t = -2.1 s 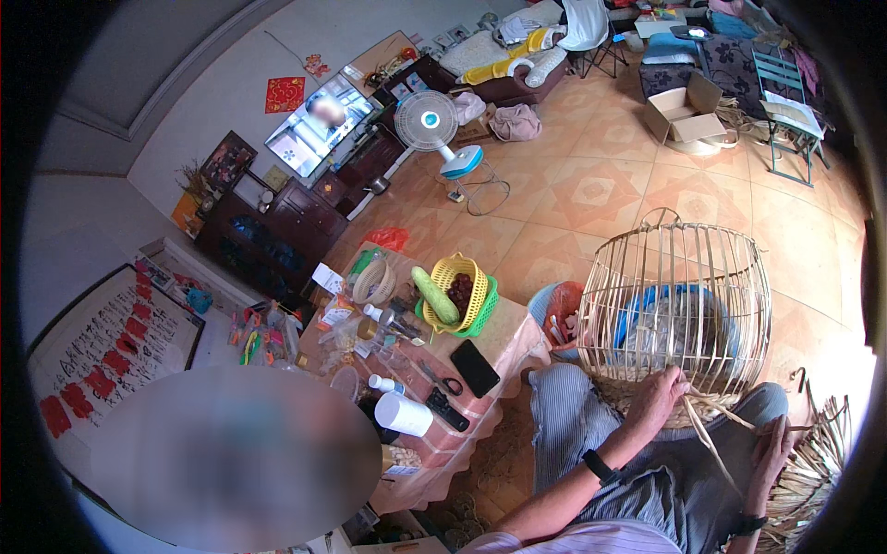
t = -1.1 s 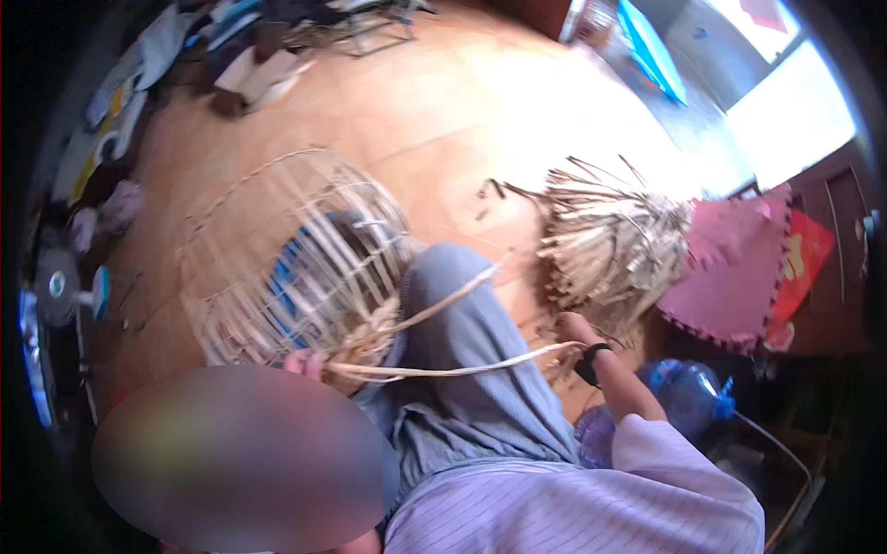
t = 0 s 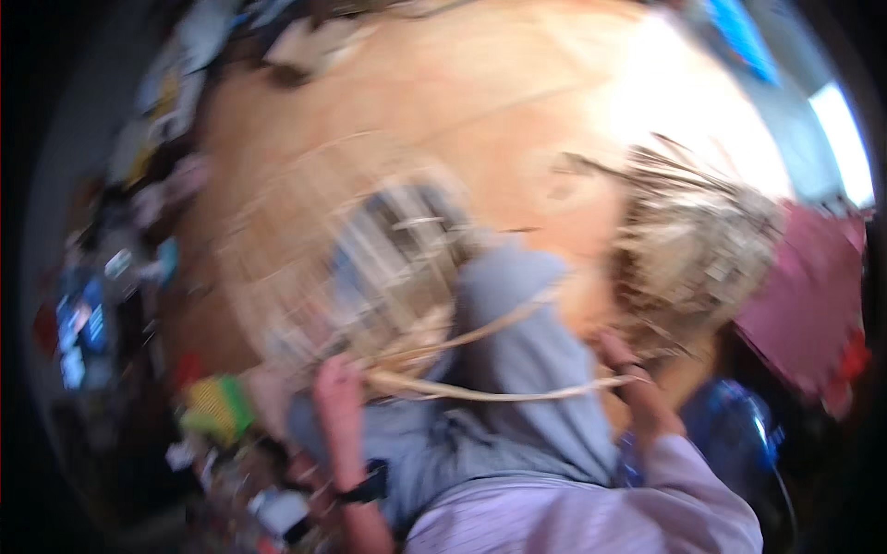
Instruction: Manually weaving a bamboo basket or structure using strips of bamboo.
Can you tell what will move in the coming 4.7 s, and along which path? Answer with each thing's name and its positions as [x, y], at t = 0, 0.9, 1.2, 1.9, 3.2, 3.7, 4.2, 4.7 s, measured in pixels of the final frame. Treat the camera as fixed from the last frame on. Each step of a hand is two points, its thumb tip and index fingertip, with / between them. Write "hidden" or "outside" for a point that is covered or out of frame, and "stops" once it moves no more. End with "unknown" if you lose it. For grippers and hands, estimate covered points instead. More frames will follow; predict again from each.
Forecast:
woven bamboo basket frame: [346, 263] [343, 280] [354, 263] [355, 259] [316, 301] [316, 301] [325, 289] [329, 286]
long dried weaving strip: hidden hidden hidden [601, 396] [444, 425] [521, 470] [434, 423] [474, 399]
left hand: [355, 367]/[353, 363] [373, 354]/[372, 354] [345, 359]/[344, 352] [333, 357]/[336, 349] [437, 404]/[427, 388] [433, 418]/[431, 406] [367, 398]/[358, 388] [371, 367]/[368, 356]
right hand: [598, 345]/[595, 341] [620, 295]/[617, 290] [655, 302]/[656, 293] [600, 377]/[600, 373] [483, 394]/[479, 390] [455, 423]/[451, 416] [448, 400]/[439, 390] [406, 356]/[394, 343]

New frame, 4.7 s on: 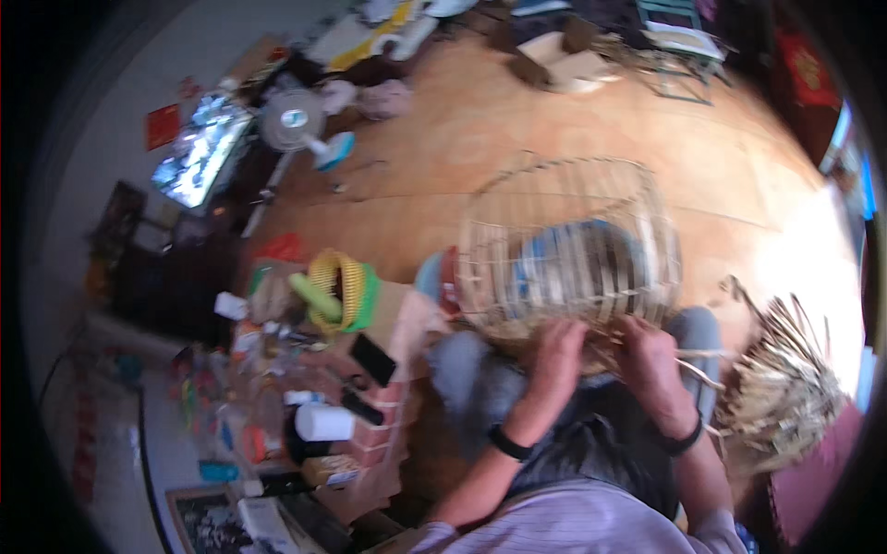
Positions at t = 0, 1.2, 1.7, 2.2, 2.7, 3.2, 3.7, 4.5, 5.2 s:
long dried weaving strip: [682, 388] [677, 394] [682, 378] [677, 371] [695, 376] [672, 411] [576, 374] [601, 206] [709, 367]
left hand: [576, 340]/[583, 330] [583, 339]/[582, 327] [589, 342]/[595, 320] [587, 326]/[589, 325] [585, 328]/[585, 330] [584, 338]/[589, 332] [580, 334]/[591, 324] [583, 345]/[581, 332] [576, 344]/[577, 335]
right hand: [617, 345]/[618, 329] [608, 338]/[614, 330] [608, 346]/[618, 327] [610, 349]/[612, 344] [622, 353]/[634, 340] [616, 375]/[617, 371] [575, 395]/[583, 390] [788, 303]/[767, 301] [590, 359]/[595, 343]

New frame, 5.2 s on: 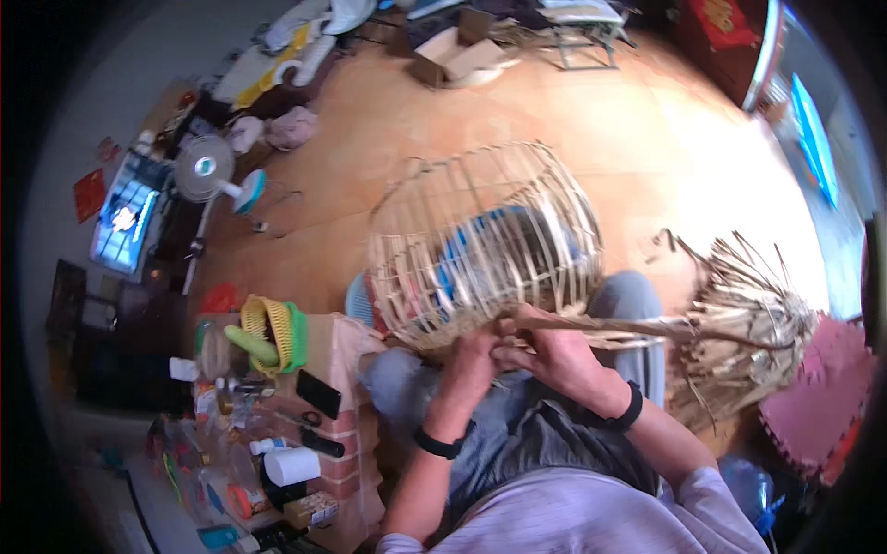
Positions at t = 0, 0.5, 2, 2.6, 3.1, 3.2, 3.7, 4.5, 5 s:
woven bamboo basket frame: [485, 249] [468, 257] [467, 258] [468, 257] [469, 256] [469, 256] [461, 254] [461, 256] [462, 261]
long dried weaving strip: [651, 330] [580, 251] [448, 250] [478, 285] [508, 294] [506, 297] [459, 292] [481, 289] [541, 281]
left hand: [504, 337]/[504, 328] [535, 345]/[519, 307] [538, 349]/[525, 322] [534, 322]/[527, 321] [537, 315]/[529, 319] [536, 314]/[528, 319] [510, 312]/[504, 313] [491, 312]/[485, 314] [495, 320]/[480, 327]
right hand: [518, 350]/[520, 334] [541, 280]/[544, 281] [543, 313]/[542, 288] [565, 305]/[572, 293] [569, 297]/[565, 297] [567, 296]/[567, 292] [518, 295]/[523, 290] [532, 295]/[535, 308] [580, 278]/[571, 291]

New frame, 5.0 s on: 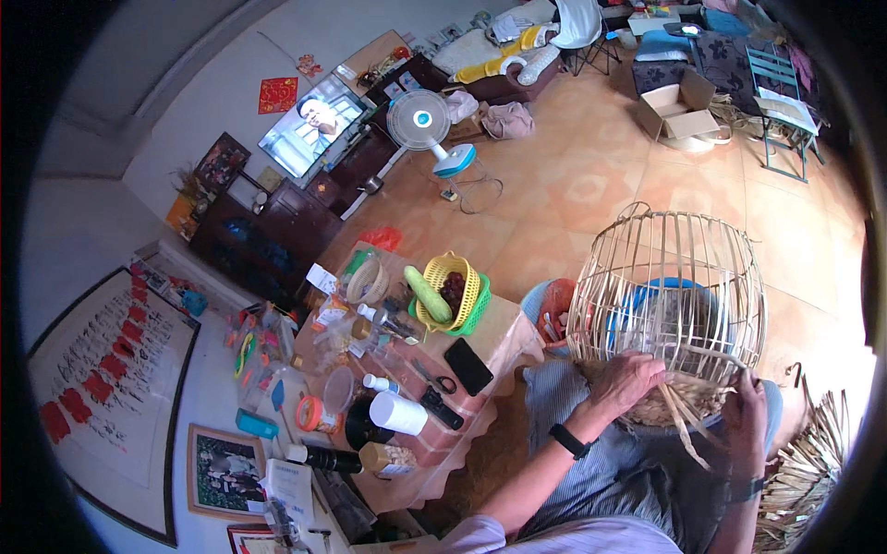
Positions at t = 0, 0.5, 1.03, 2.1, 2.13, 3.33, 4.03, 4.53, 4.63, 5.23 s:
woven bamboo basket frame: [665, 313] [678, 318] [684, 315] [666, 308] [665, 308] [667, 311] [667, 311] [681, 316] [680, 317] [667, 312]
long dried weaving strip: [721, 357] [736, 366] [736, 366] [704, 349] [703, 349] [714, 369] [725, 389] [735, 397] stops
left hand: [668, 375]/[653, 376] [611, 342]/[623, 332] [636, 374]/[645, 352] [655, 361]/[664, 347] [655, 361]/[665, 347] [653, 372]/[671, 354] [664, 371]/[672, 363] [660, 369]/[666, 362] [659, 370]/[666, 363] [655, 388]/[668, 367]
right hand: [742, 369]/[731, 377] [771, 402]/[759, 402] [697, 403]/[692, 390] [673, 367]/[679, 359] [673, 366]/[679, 358] [670, 389]/[674, 367] [768, 409]/[771, 402] [666, 427]/[687, 401] [661, 433]/[681, 409] [671, 436]/[666, 451]

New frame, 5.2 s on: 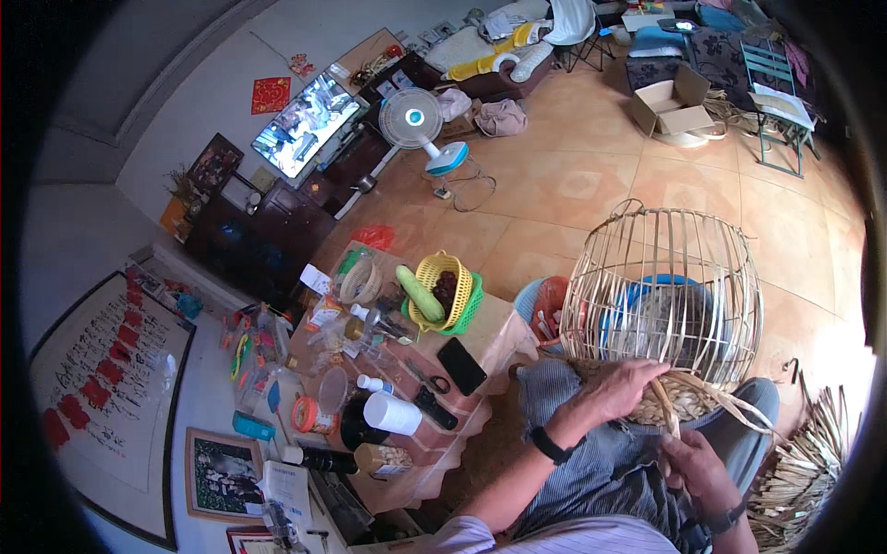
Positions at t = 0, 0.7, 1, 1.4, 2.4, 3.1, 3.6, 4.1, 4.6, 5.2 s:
long dried weaving strip: [728, 399] [714, 397] [732, 406] [737, 410] [748, 419] [739, 431] [688, 393] [698, 423] [687, 407] [698, 425]
left hand: [650, 386]/[663, 365] [662, 379]/[660, 365] [662, 371]/[657, 365] [661, 381]/[663, 355] [661, 387]/[666, 365] [662, 397]/[668, 363] [665, 400]/[671, 360] [660, 399]/[669, 368] [671, 404]/[672, 371] [671, 372]/[668, 364]
right hand: [666, 435]/[662, 451] [800, 350]/[786, 371] [676, 384]/[687, 367] [698, 329]/[695, 335] [680, 359]/[681, 358] [689, 377]/[700, 368] [714, 371]/[721, 362] [689, 385]/[700, 380] [692, 402]/[689, 416] [773, 381]/[759, 393]

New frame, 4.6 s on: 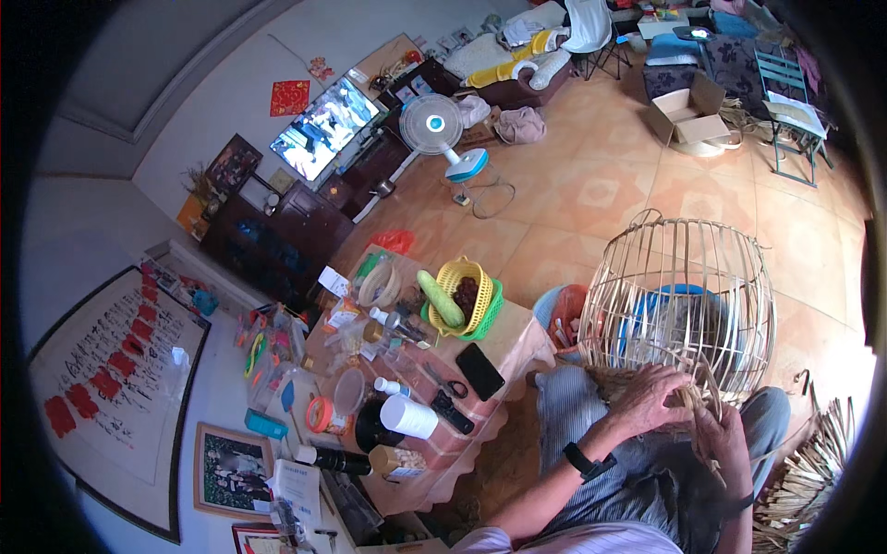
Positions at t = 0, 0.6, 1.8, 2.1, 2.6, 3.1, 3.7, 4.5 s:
woven bamboo basket frame: [678, 314] [678, 317] [679, 319] [679, 318] [680, 317] [680, 318] [680, 318] [702, 324]
long dried weaving strip: [700, 415] [710, 433] [711, 433] [711, 433] [711, 433] [711, 434] [712, 436] [708, 426]
left hand: [685, 412]/[686, 380] [686, 380]/[683, 373] [676, 375]/[679, 367] [676, 374]/[680, 366] [676, 374]/[680, 366] [676, 374]/[680, 367] [673, 374]/[679, 366] [662, 371]/[683, 349]
right hand: [705, 410]/[701, 424] [784, 391]/[770, 403] [779, 395]/[768, 402] [779, 394]/[768, 403] [780, 394]/[769, 404] [779, 396]/[767, 405] [780, 396]/[767, 402] [729, 410]/[738, 400]

